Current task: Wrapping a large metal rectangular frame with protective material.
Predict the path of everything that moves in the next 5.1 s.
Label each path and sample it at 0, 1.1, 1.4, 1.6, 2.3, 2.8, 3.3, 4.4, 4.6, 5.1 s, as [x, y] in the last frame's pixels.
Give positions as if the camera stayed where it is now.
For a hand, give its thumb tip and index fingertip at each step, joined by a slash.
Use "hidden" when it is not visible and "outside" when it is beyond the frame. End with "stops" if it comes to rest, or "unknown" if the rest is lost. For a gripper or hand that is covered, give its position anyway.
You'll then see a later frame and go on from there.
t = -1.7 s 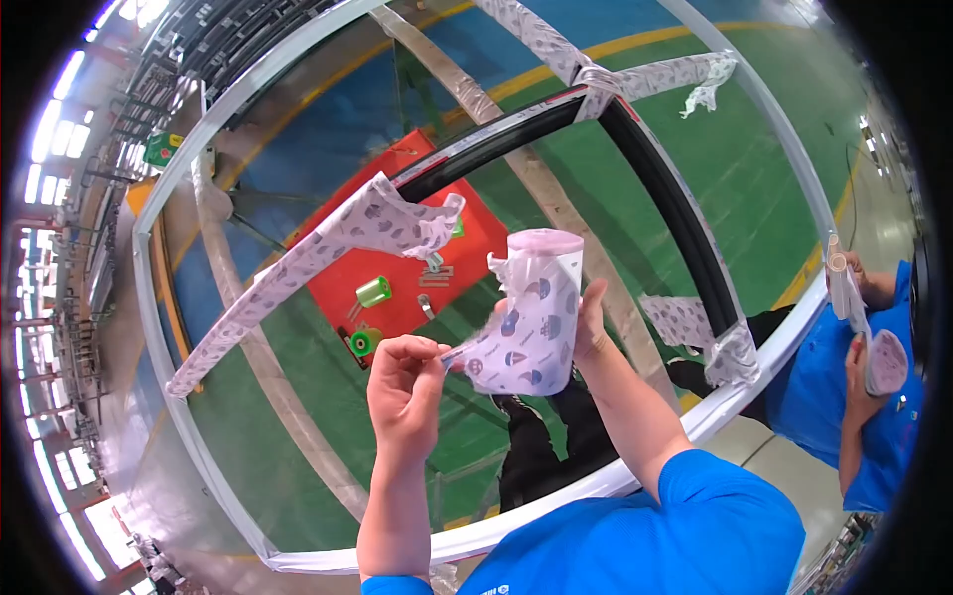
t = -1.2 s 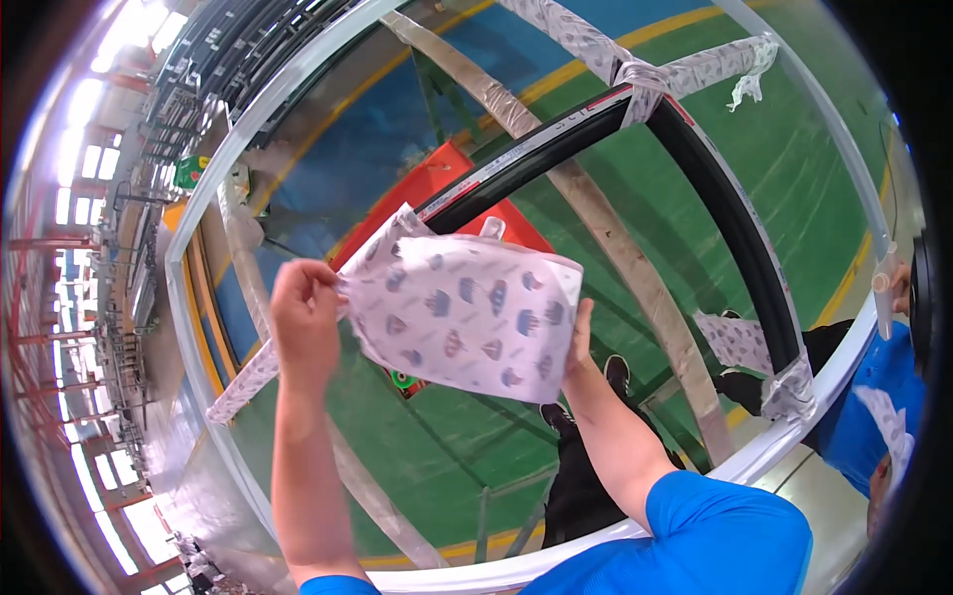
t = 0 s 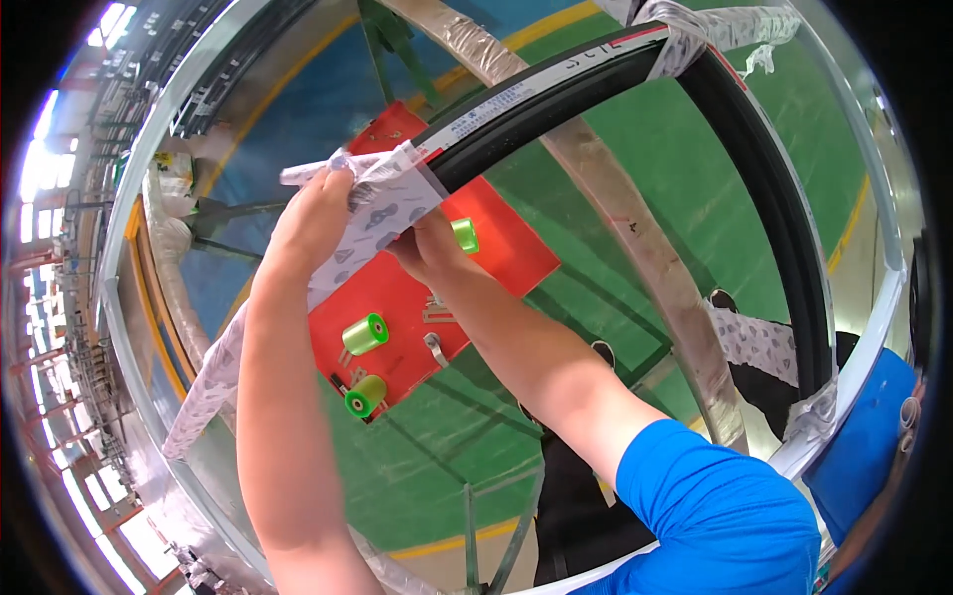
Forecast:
roll of patterned protective wrap: [372, 201] [330, 160] [318, 155] [311, 161] [370, 225] [483, 301] [380, 227] [336, 128] [299, 109] [433, 232]
left hand: [339, 178]/[346, 190] [269, 183]/[293, 198] [302, 220]/[283, 189] [300, 217]/[267, 188] [354, 306]/[283, 246] [349, 151]/[352, 181] [375, 174]/[393, 190] [343, 169]/[294, 152] [316, 148]/[270, 144] [438, 306]/[365, 240]
right hand: [397, 193]/[387, 182] [406, 137]/[350, 137] [406, 140]/[351, 142] [431, 153]/[371, 152] [510, 209]/[430, 191] [534, 261]/[471, 239] [394, 195]/[385, 189] [342, 151]/[312, 144] [344, 143]/[310, 141] [404, 185]/[365, 190]

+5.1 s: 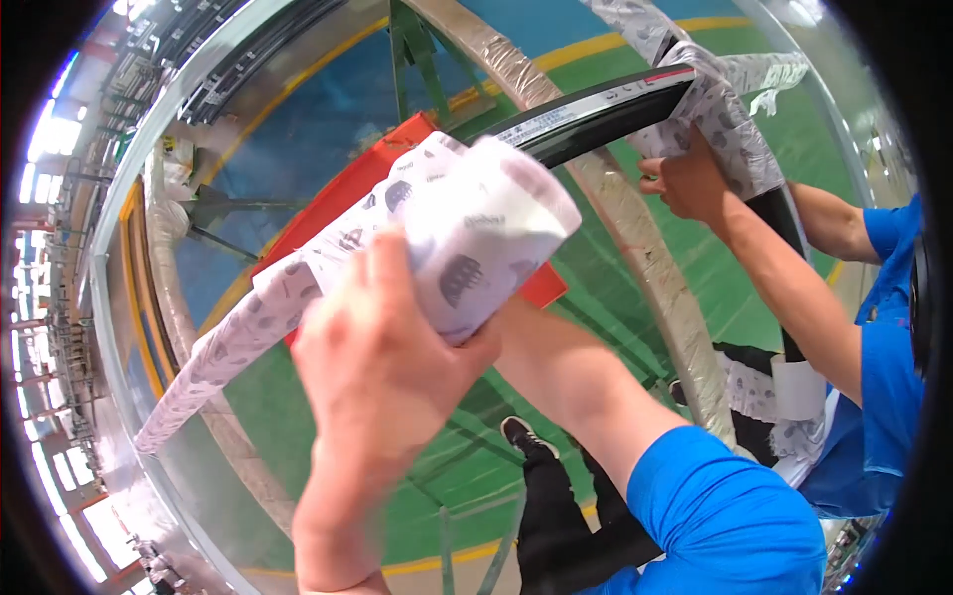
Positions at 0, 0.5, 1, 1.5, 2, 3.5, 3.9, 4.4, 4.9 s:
roll of patterned protective wrap: [476, 238] [554, 273] [452, 115] [453, 85] [644, 175] [622, 187] [610, 188] [613, 189] [618, 187]
left hand: [471, 314]/[406, 237] [551, 293]/[526, 276] [428, 156]/[417, 133] [430, 129]/[397, 83] [614, 255]/[593, 156] [520, 168]/[457, 152] [504, 169]/[448, 152] [512, 169]/[452, 155] [517, 167]/[454, 152]
right hand: [426, 195]/[383, 195] [551, 279]/[517, 263] [452, 143]/[440, 130] [505, 176]/[488, 180] [657, 189]/[602, 168] [628, 176]/[604, 167] [622, 175]/[597, 164] [630, 173]/[600, 166] [634, 171]/[596, 171]

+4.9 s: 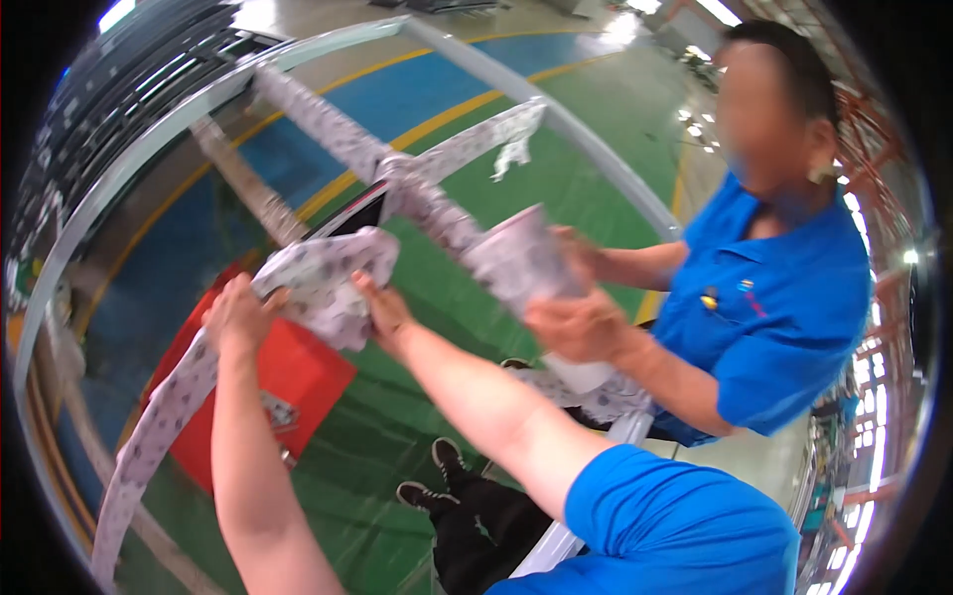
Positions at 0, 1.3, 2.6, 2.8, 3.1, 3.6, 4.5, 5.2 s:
roll of patterned protective wrap: [357, 286] [274, 311] [373, 250] [381, 261] [356, 244] [337, 284] [284, 360] [278, 385]
left hand: [282, 294]/[247, 293] [238, 256]/[241, 287] [374, 318]/[352, 263] [420, 413]/[394, 374] [434, 559]/[409, 544] [440, 569]/[416, 556] outside outside
right hand: [358, 272]/[346, 278] [295, 284]/[278, 282] [367, 248]/[355, 250] [368, 248]/[371, 241] [360, 235]/[342, 233] [351, 273]/[326, 263] [289, 332]/[311, 320] [330, 424]/[332, 419]

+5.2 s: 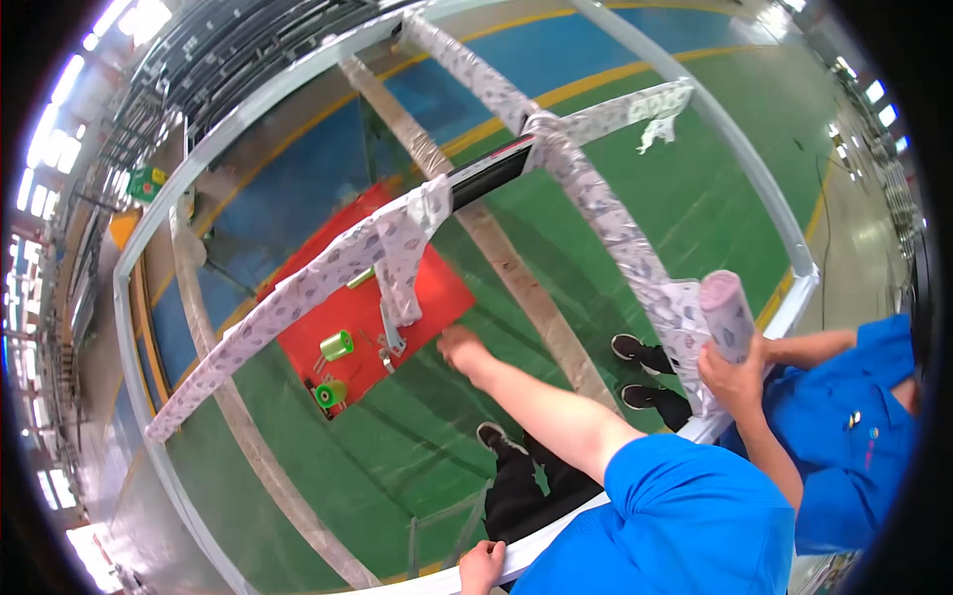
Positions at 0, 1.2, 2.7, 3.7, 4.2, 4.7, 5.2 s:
left hand: [501, 544]/[495, 544] [490, 532]/[480, 526] [478, 541]/[465, 536] [462, 544]/[452, 543] stops
right hand: [437, 343]/[439, 339] [625, 514]/[630, 504] [647, 489]/[650, 483] stops

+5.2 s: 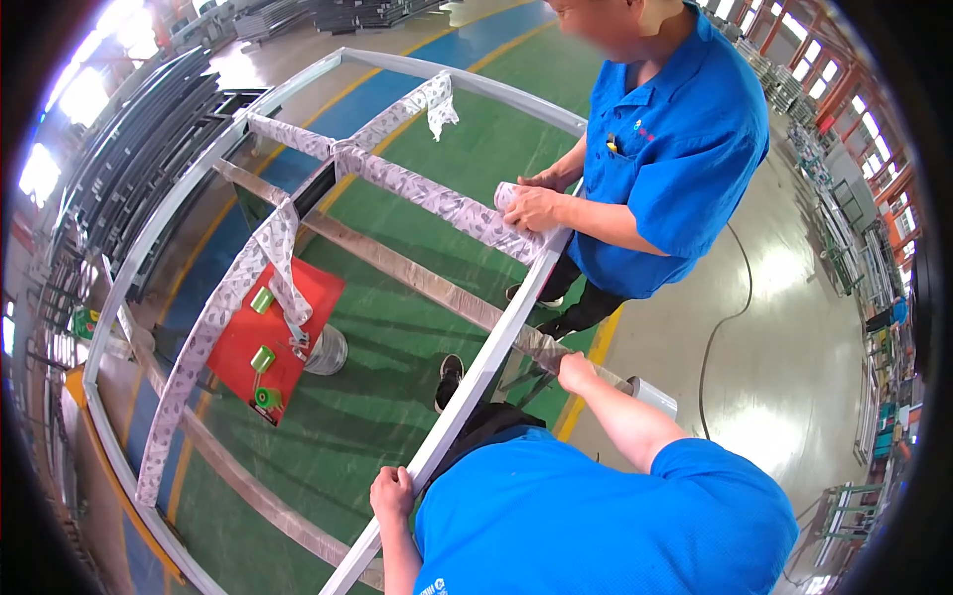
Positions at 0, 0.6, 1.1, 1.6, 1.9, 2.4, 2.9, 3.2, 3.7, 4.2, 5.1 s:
large rectangular metal frame: [284, 217] [284, 217] [284, 217] [284, 217] [284, 217] [284, 217] [284, 217] [286, 222] [277, 232] [270, 232] [269, 237]
left hand: [401, 470]/[398, 477] [402, 470]/[400, 477] [404, 470]/[401, 476] [404, 470]/[400, 476] [409, 467]/[404, 474] [418, 440]/[420, 450] [296, 318]/[277, 308] [267, 256]/[241, 234] [273, 255]/[259, 250] [265, 261]/[250, 257] [263, 263]/[247, 260]
right hand: [565, 371]/[570, 366] [566, 371]/[571, 365] [568, 371]/[571, 368] [567, 372]/[570, 367] [564, 374]/[568, 369] [525, 278]/[532, 281] [466, 209]/[481, 204] [434, 210]/[448, 205] [432, 210]/[434, 206] [430, 216]/[434, 206] [369, 228]/[369, 219]

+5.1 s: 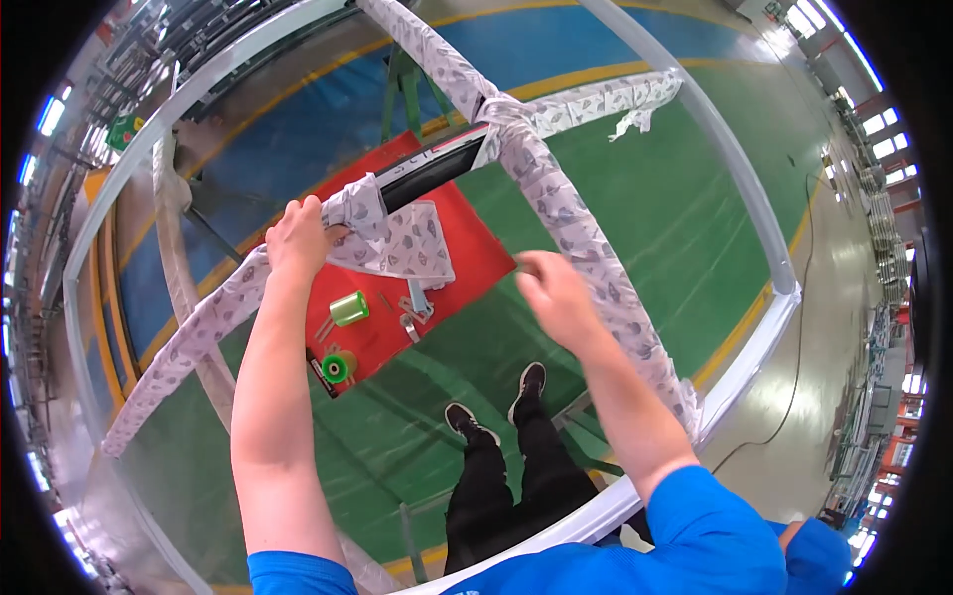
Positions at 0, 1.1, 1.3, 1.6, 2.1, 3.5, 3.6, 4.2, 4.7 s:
roll of patterned protective wrap: [427, 245] [367, 141] [350, 134] [346, 136] [445, 197] [490, 131] [494, 193] [441, 187] [407, 126]
large rectangular metal frame: [360, 205] [381, 184] stops
left hand: [337, 232]/[312, 216] [353, 179]/[338, 155] [345, 172]/[328, 152] [332, 185]/[303, 144] [414, 256]/[392, 186] [452, 172]/[442, 126] [461, 219]/[458, 165] [429, 132]/[425, 130] [418, 129]/[387, 127]
right hand: [524, 280]/[527, 258] [393, 146]/[375, 146] [369, 162]/[354, 152] [428, 206]/[416, 207] [481, 260]/[448, 239] [490, 202]/[462, 192] [522, 215]/[480, 193] [463, 168]/[452, 159] [458, 172]/[448, 168]

